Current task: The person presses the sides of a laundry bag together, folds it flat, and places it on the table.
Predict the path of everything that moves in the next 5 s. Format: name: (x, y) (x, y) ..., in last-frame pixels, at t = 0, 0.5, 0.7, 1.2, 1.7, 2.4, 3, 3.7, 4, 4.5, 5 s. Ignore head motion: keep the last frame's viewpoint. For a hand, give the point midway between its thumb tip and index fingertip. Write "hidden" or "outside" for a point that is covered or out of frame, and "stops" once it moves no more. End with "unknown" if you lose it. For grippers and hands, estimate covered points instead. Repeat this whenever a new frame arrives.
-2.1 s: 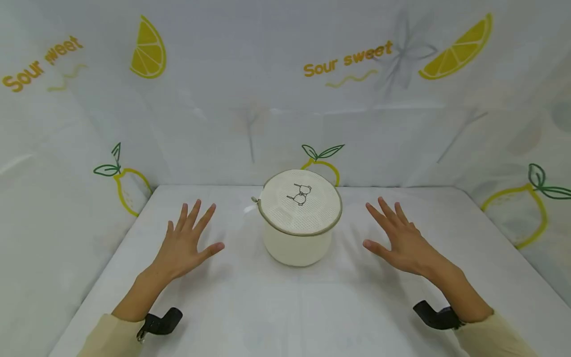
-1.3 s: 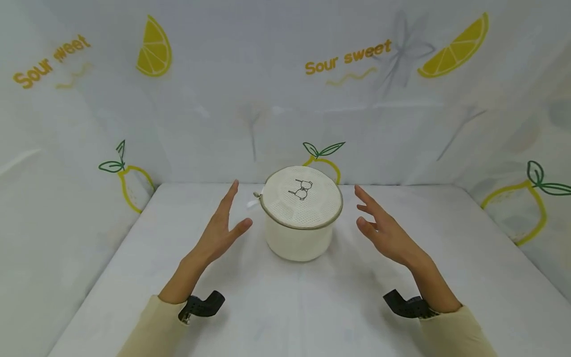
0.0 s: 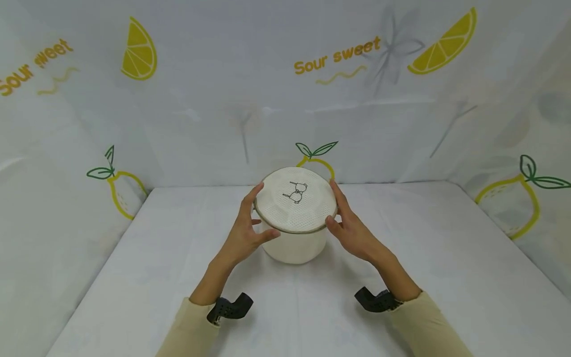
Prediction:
left hand: (277, 206) (281, 210) (282, 211) (285, 211) (284, 213) (284, 213) (283, 215) (286, 217) stops

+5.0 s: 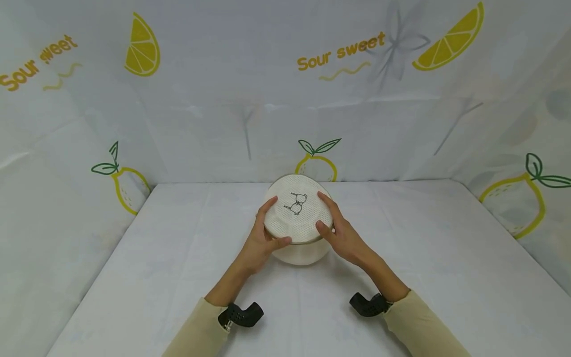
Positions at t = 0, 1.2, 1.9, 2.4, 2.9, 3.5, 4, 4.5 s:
round white mesh laundry bag: (299, 219) (298, 222) (297, 225) (297, 227) (296, 229) stops
left hand: (291, 218) (293, 224) (290, 223) (292, 229) stops
right hand: (323, 207) (322, 209) (320, 213) (316, 219) (313, 224) (314, 224) (315, 227) (314, 229)

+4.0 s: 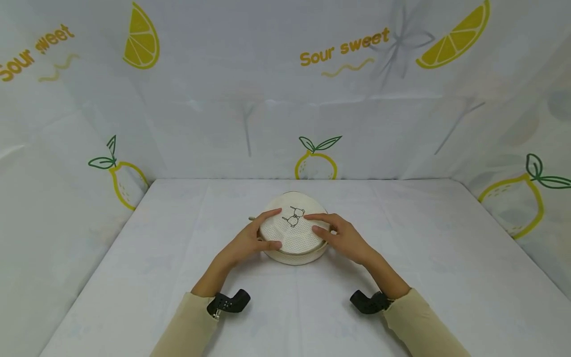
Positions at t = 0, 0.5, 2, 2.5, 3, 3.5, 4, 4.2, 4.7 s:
right hand: (315, 225) (314, 227) (307, 235) stops

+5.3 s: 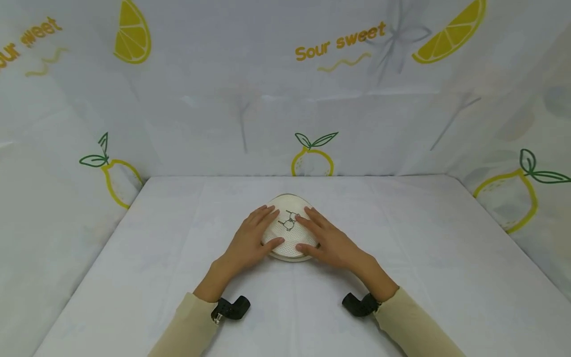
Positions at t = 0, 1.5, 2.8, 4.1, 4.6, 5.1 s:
left hand: (288, 226) (305, 212) (306, 214) (305, 212) (298, 202) (281, 200)
right hand: (304, 232) (288, 272) (286, 272) (286, 269) (286, 266) (297, 245)

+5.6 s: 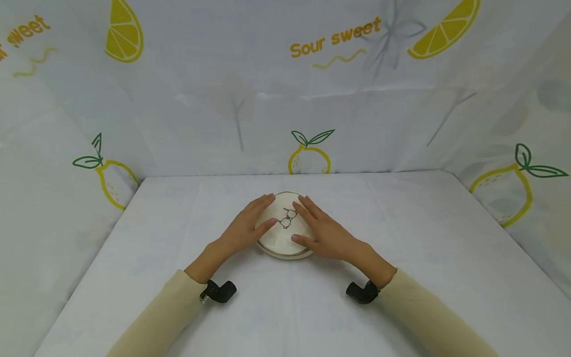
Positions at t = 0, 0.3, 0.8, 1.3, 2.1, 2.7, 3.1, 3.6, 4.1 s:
left hand: (281, 209) (287, 216) (289, 220) stops

